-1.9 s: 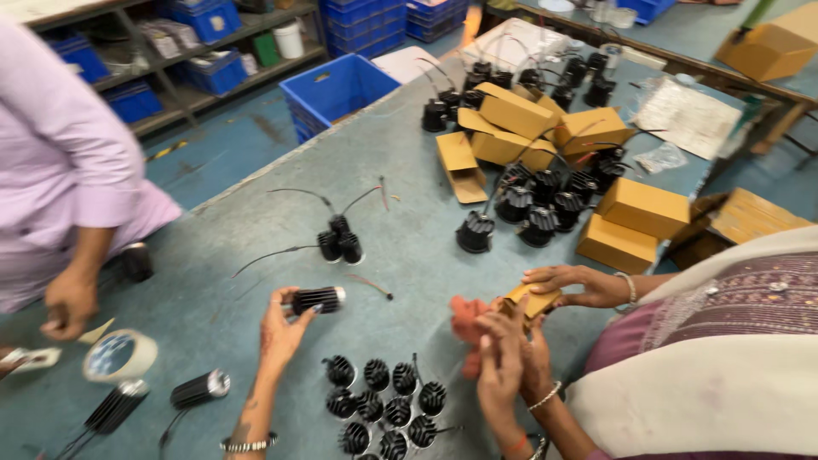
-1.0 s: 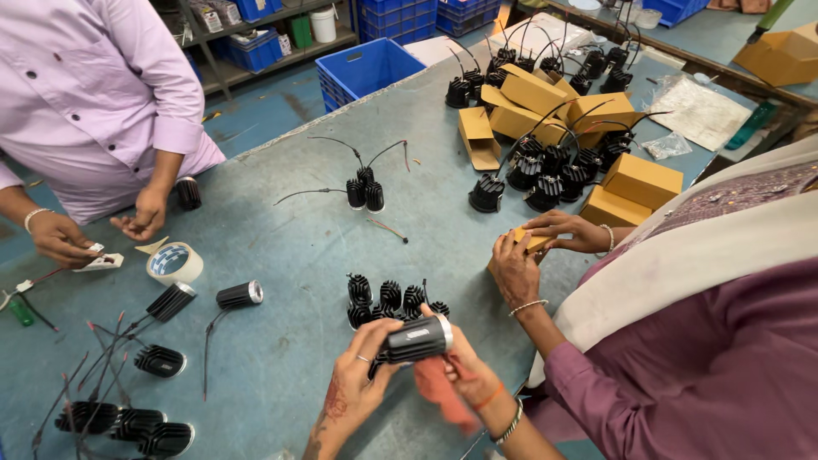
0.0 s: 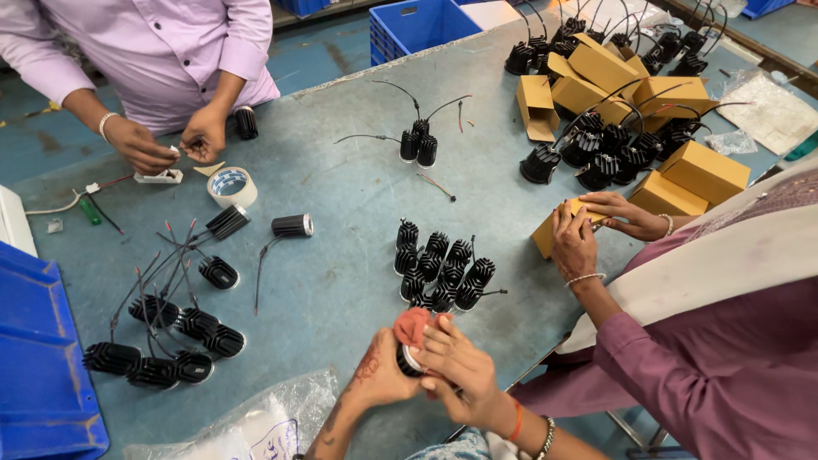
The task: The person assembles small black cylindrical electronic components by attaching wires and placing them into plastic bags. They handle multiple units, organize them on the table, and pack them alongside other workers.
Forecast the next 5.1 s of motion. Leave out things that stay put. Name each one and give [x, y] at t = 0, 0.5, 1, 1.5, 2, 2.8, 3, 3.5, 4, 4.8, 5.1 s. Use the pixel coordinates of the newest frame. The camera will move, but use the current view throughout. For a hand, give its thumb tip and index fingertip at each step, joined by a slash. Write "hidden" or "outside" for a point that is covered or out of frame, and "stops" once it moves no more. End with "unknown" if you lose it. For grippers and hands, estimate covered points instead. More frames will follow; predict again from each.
black finned cylindrical lamp: [412, 358] [389, 337] [392, 312] [415, 311] [392, 363] [513, 247] [519, 253] [565, 284] stops
red cloth: [413, 326] [479, 321] [434, 310] [489, 300] [483, 339] stops
printed pack of plastic bags: [249, 428] [249, 428] [249, 428] [249, 428] [249, 428] [249, 428] [249, 428] [249, 428] outside [303, 457] [307, 457]
left hand: [434, 378]/[431, 342] [410, 343]/[413, 330] [387, 315]/[416, 305] [409, 317]/[404, 299] [424, 327]/[414, 318] [438, 378]/[433, 372] [422, 394]/[417, 390] [350, 445]/[336, 430] [326, 455]/[322, 451] [378, 438]/[368, 436] [385, 444]/[371, 437]
right hand: [428, 378]/[420, 353] [494, 314]/[480, 300] [415, 355]/[409, 332] [526, 296]/[528, 285] [477, 324]/[479, 291] [518, 217]/[522, 204] [513, 228]/[519, 217] [521, 223]/[525, 216] [350, 438]/[338, 434] [348, 429]/[329, 415] [341, 426]/[319, 410]

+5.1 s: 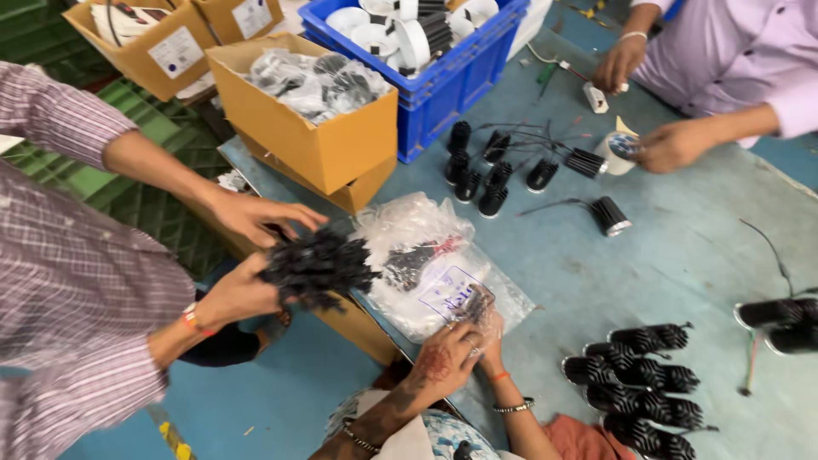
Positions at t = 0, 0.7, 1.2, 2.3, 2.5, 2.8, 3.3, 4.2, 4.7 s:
printed pack of plastic bags: [454, 291] [468, 304] [473, 299] [744, 356] outside outside outside stops
bundle of black and red wires: [317, 268] [317, 268] [317, 268] [317, 268] [317, 268] [317, 268] [448, 222] [480, 235] [473, 231]
left hand: [477, 356]/[478, 341] [480, 370]/[487, 344] [481, 366]/[491, 330] outside/[698, 439] outside outside [438, 261]/[438, 252] [476, 267]/[466, 218] [463, 259]/[466, 212]
right hand: [465, 317]/[472, 294] [484, 330]/[493, 307] [529, 362]/[539, 362] [697, 409]/[706, 397] outside outside outside [508, 258]/[514, 254] [598, 288]/[599, 285]

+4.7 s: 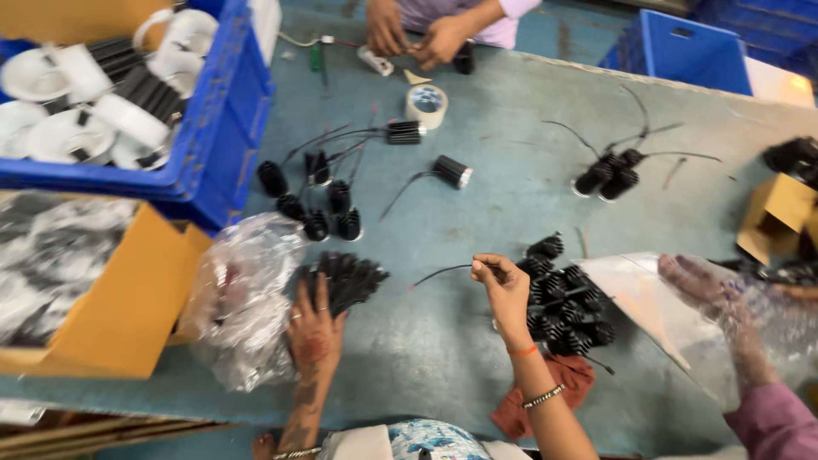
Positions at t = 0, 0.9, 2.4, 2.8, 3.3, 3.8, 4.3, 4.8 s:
black finned cylindrical lamp: hidden [526, 323] [472, 354] [467, 362] [460, 361] [468, 367] stops
black connector wire: [444, 271] [536, 352] [435, 360] [433, 361] [433, 360] [431, 370] [436, 378] [441, 378]
left hand: [348, 313]/[319, 273] [434, 339]/[441, 329] [447, 358]/[450, 341] [442, 359]/[443, 349] [438, 359]/[443, 344] [434, 371]/[438, 359] [437, 377]/[440, 368] [446, 374]/[447, 366]
right hand: [476, 265]/[475, 259] [546, 346]/[548, 339] [475, 346]/[471, 327] [464, 355]/[458, 346] [461, 362]/[454, 351] [462, 369]/[459, 359] [461, 377]/[455, 368] [463, 370]/[461, 361]

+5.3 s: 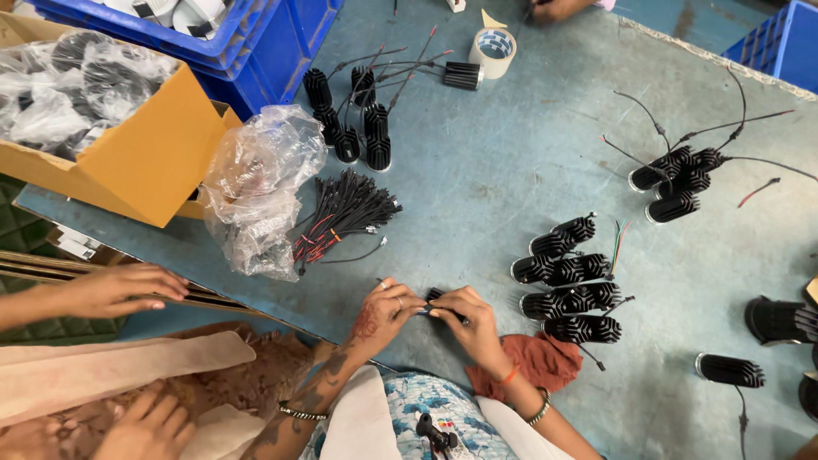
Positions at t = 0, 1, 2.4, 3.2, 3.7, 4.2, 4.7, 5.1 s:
black finned cylindrical lamp: [437, 302] [427, 145] stops
black finned cylindrical lamp: [532, 268] [532, 268] [532, 268] [532, 268] [532, 268] [532, 268] [532, 268] [504, 281]
black connector wire: hidden hidden [377, 255] [357, 246] [419, 282] [434, 312] [416, 282] [416, 285]
left hand: [418, 308]/[422, 303] [363, 232]/[362, 196] [113, 270]/[152, 222] outside [407, 258]/[411, 230] [438, 313]/[453, 301] [409, 286]/[422, 272] [425, 292]/[431, 281]
right hand: [434, 314]/[435, 299] [409, 148]/[433, 135] [377, 265]/[378, 259] [356, 254]/[358, 254] [422, 295]/[417, 293] [452, 312]/[454, 310] [518, 290]/[522, 280] [504, 279]/[507, 273]

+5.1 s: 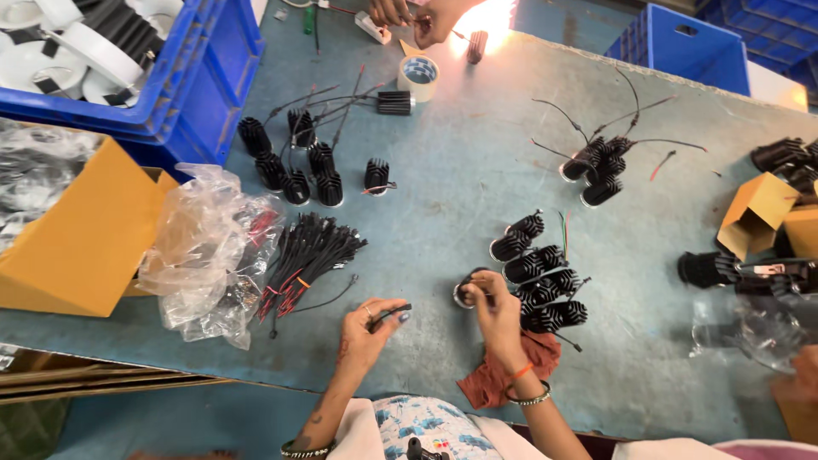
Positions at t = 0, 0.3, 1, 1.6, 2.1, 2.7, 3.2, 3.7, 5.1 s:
black finned cylindrical lamp: [472, 290] [456, 290] [431, 303] [433, 304] [428, 309] [419, 326] [410, 289] [377, 212] [385, 205]
black connector wire: [390, 313] [389, 315] [396, 327] [396, 327] [394, 336] [388, 340] hidden hidden [430, 219]
left hand: [401, 318]/[404, 305] [401, 315]/[403, 302] [400, 326]/[407, 317] [396, 328]/[404, 320] [400, 336]/[404, 326] [398, 338]/[402, 328] [379, 314]/[379, 293] [322, 273]/[322, 261] [409, 329]/[416, 316]
right hand: [472, 288]/[473, 281] [438, 309]/[438, 296] [425, 330]/[421, 317] [422, 331]/[420, 319] [419, 336]/[416, 326] [429, 342]/[422, 313] [414, 304]/[419, 276] [369, 223]/[387, 205] [525, 311]/[526, 305]

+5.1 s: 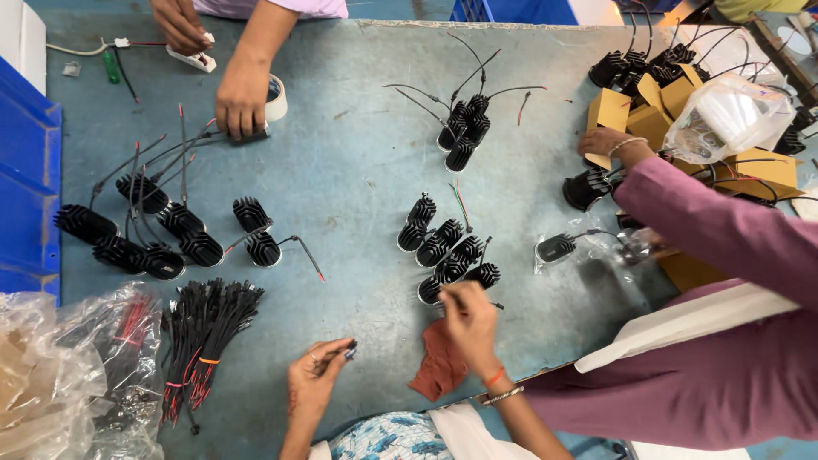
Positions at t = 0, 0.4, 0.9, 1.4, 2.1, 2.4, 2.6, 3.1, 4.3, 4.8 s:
black finned cylindrical lamp: [433, 289] [438, 287] [400, 317] [384, 325] [362, 335] [363, 334] [363, 334] [361, 337] [365, 336] [375, 347]
black connector wire: [337, 353] [339, 348] hidden hidden [325, 363] [328, 367] [325, 363] [327, 362] [333, 373] [339, 342]
right hand: [442, 297]/[441, 292] [444, 268]/[450, 265] [397, 322]/[399, 314] [381, 332]/[380, 329] [356, 348]/[349, 339] [354, 353]/[348, 343] [354, 356]/[349, 346] [352, 355]/[348, 346] [358, 365]/[352, 357] [364, 334]/[359, 327]

